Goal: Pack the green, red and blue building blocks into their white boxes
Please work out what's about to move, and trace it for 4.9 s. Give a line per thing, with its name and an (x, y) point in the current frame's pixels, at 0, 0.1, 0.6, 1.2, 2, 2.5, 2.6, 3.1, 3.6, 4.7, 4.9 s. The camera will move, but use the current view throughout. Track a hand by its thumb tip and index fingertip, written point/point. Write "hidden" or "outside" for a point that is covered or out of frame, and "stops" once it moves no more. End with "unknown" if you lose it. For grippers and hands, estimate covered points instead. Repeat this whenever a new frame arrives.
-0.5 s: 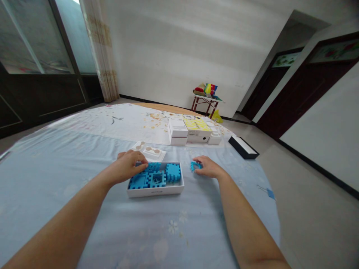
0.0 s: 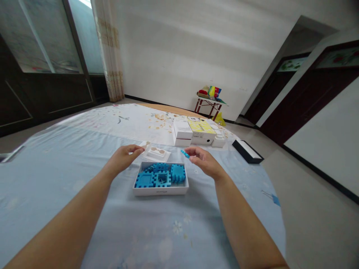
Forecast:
blue building block: (185, 154) (176, 156) (159, 167) hidden hidden hidden hidden hidden hidden hidden hidden
white molded insert with brown stickers: (155, 153) (155, 153) (155, 153) (155, 153) (154, 152) (167, 141) (176, 145) (187, 159) (194, 148) (162, 173) (162, 173)
left hand: (144, 151)/(144, 153) (143, 151)/(143, 154) (142, 154)/(142, 157) (139, 153)/(141, 155) (138, 153)/(139, 156) (137, 153)/(139, 156) (138, 153)/(139, 156) stops
right hand: (189, 158)/(184, 152) (181, 155)/(175, 157) (160, 160)/(156, 160) (164, 167)/(155, 168) (158, 156)/(158, 148) (177, 149)/(176, 141) (185, 152)/(185, 143) (197, 167)/(199, 158) (205, 155)/(201, 155) (179, 177)/(175, 168) (180, 178)/(176, 169)

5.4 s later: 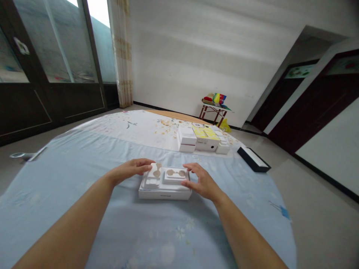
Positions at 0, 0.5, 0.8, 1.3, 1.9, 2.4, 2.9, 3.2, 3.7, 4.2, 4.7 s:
white molded insert with brown stickers: (166, 176) (167, 177) (168, 177) (168, 177) (216, 168) (252, 153) stops
white box of blue blocks: (165, 190) (165, 190) (165, 189) (165, 187) (209, 176) (246, 158) (244, 158) (243, 157) (244, 156) (249, 157) (249, 157)
left hand: (151, 168)/(156, 165) (150, 172)/(157, 166) (150, 172)/(158, 166) (147, 165)/(153, 161) (152, 159)/(153, 160) (174, 186)/(176, 176) (174, 191)/(178, 181) stops
right hand: (183, 184)/(182, 167) (182, 186)/(181, 170) (183, 189)/(181, 168) (185, 203)/(182, 165) (224, 190)/(227, 163) (246, 164)/(263, 158) (243, 162)/(259, 159) (241, 162)/(257, 161) (241, 159)/(258, 156) (219, 146)/(230, 137) (216, 146)/(228, 138)

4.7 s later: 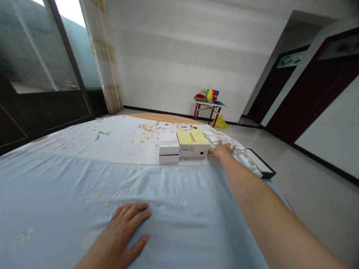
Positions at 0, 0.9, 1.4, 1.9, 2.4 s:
small white box with insert: (214, 146) (218, 157) (224, 157) stops
yellow and white box: (192, 143) (192, 143) (190, 141) (193, 147) (194, 152)
right hand: (209, 152)/(221, 141) (214, 163)/(226, 146) (199, 152)/(193, 139) (203, 158)/(197, 146) (204, 167)/(201, 150)

